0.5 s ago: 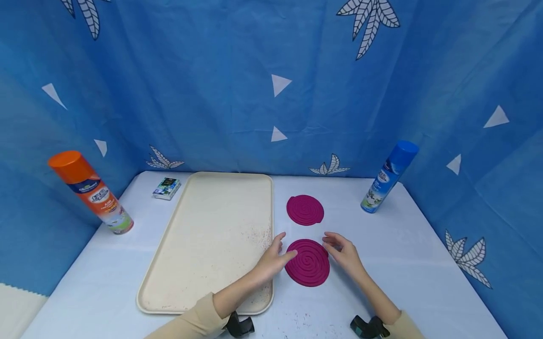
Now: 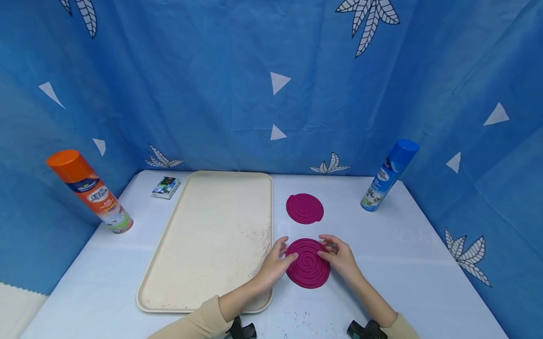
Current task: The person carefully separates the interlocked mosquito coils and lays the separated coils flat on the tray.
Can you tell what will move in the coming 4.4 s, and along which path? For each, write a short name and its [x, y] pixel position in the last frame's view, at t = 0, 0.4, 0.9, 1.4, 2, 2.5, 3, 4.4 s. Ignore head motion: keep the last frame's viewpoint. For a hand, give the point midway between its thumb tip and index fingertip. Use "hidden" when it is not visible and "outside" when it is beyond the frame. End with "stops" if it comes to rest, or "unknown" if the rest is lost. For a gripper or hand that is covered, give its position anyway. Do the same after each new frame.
magenta mosquito coil: [307, 263] [303, 258] [285, 207] [280, 193] [280, 194] [282, 190] [282, 195] [286, 202]
magenta mosquito coil: [307, 263] [303, 258] [285, 207] [280, 193] [280, 194] [282, 190] [282, 195] [286, 202]
left hand: [292, 247] [288, 239] [265, 198] [270, 195] [277, 197] [262, 188] [271, 197] [272, 194]
right hand: [319, 247] [317, 238] [302, 198] [292, 190] [288, 191] [295, 189] [291, 191] [295, 194]

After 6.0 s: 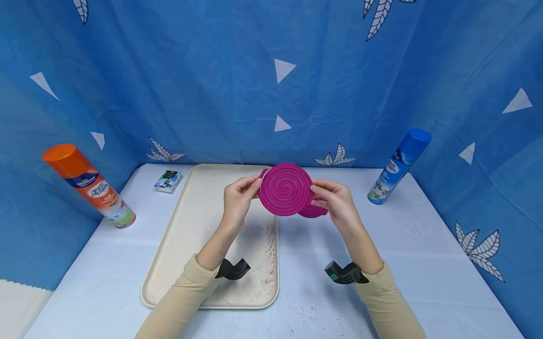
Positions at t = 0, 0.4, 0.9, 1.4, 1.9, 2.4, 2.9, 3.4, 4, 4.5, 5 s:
magenta mosquito coil: [285, 189] [284, 188] [284, 188] [283, 186] [281, 188] [280, 189] [280, 189] [280, 191] [260, 175] [237, 172] [222, 185]
magenta mosquito coil: [286, 189] [285, 188] [285, 188] [285, 186] [284, 188] [283, 189] [282, 189] [282, 191] [293, 180] stops
left hand: [260, 178] [259, 177] [259, 177] [258, 174] [258, 173] [258, 174] [256, 179] [256, 174] [234, 165] [211, 168] [199, 181]
right hand: [310, 184] [311, 183] [312, 183] [311, 182] [312, 182] [310, 183] [308, 183] [308, 183] [317, 178] stops

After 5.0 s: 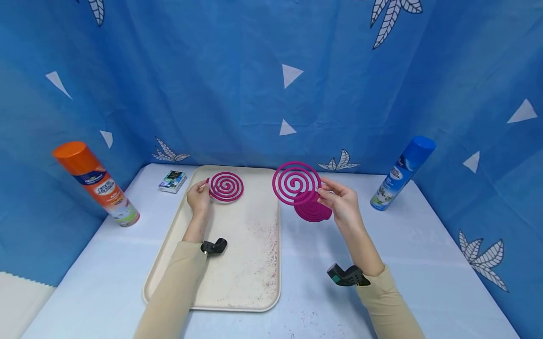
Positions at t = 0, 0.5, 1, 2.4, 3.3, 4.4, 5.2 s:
magenta mosquito coil: [296, 184] [284, 188] [261, 188] [257, 192] stops
magenta mosquito coil: [313, 206] [313, 206] [313, 206] [313, 206] [314, 208] [299, 205] [305, 206]
magenta mosquito coil: [313, 206] [313, 206] [313, 206] [313, 206] [314, 208] [296, 202] [300, 203]
left hand: [204, 182] [198, 186] [196, 184] [211, 183] [293, 194] [272, 196] [291, 211]
right hand: [321, 183] [308, 187] [280, 186] [296, 194] [330, 203] [314, 196] [309, 202]

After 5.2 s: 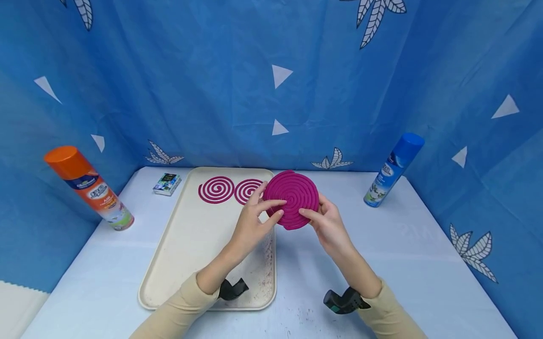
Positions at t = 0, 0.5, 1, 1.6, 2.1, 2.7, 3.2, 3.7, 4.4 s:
magenta mosquito coil: [291, 200] [290, 198] [284, 195] [285, 203] [290, 212] [279, 203] [254, 185] [221, 209] [209, 226]
magenta mosquito coil: [291, 200] [290, 198] [284, 195] [285, 203] [277, 205] [253, 217] stops
left hand: [284, 209] [286, 207] [288, 210] [285, 214] [289, 217] [279, 209] [256, 191] [226, 213] [209, 230]
right hand: [302, 200] [301, 194] [295, 196] [295, 200] [293, 199] [295, 197] [294, 197] [284, 205] [257, 205]

